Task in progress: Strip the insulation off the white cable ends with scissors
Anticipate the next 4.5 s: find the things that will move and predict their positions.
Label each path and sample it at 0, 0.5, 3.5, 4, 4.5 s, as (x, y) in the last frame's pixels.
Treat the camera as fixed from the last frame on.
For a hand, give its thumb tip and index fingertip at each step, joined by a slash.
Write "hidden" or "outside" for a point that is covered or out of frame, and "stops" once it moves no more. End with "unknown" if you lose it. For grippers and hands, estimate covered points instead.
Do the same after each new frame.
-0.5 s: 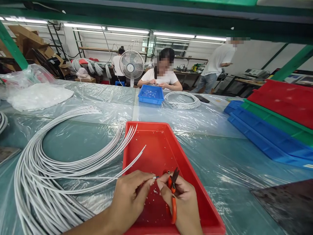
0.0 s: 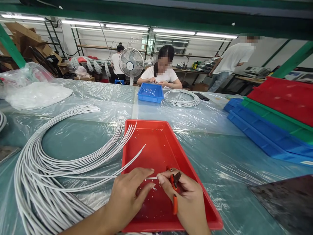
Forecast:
single white cable: (116, 177) (116, 181) (115, 158) (114, 159) (114, 161)
left hand: (151, 183)/(155, 175) (148, 190)/(156, 184) (135, 171)/(139, 182) (134, 171)/(139, 180) (134, 174)/(140, 184)

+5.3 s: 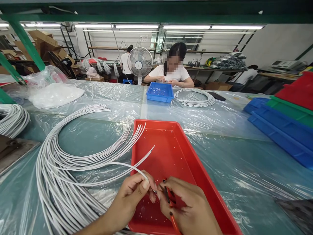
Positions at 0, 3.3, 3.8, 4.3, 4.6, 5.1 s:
single white cable: (125, 165) (126, 158) (125, 157) (120, 171) (119, 179) (118, 189)
left hand: (150, 180)/(157, 193) (145, 173)/(153, 186) (143, 172)/(152, 183) (145, 182)/(153, 182) (145, 189)/(155, 187) (145, 192)/(155, 191)

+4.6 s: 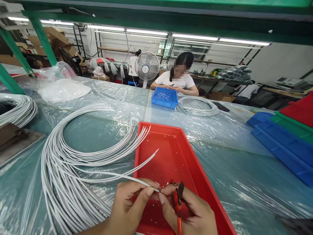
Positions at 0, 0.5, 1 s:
orange-handled scissors: (179, 206) (171, 208) (173, 208)
single white cable: (126, 177) (125, 186) (124, 181)

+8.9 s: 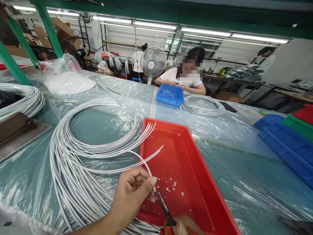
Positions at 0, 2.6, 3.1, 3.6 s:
single white cable: (136, 154) (135, 153) (134, 155) (132, 160)
left hand: (159, 178)/(152, 186) (159, 177)/(151, 185) (154, 174)/(150, 186) (154, 182)/(153, 193)

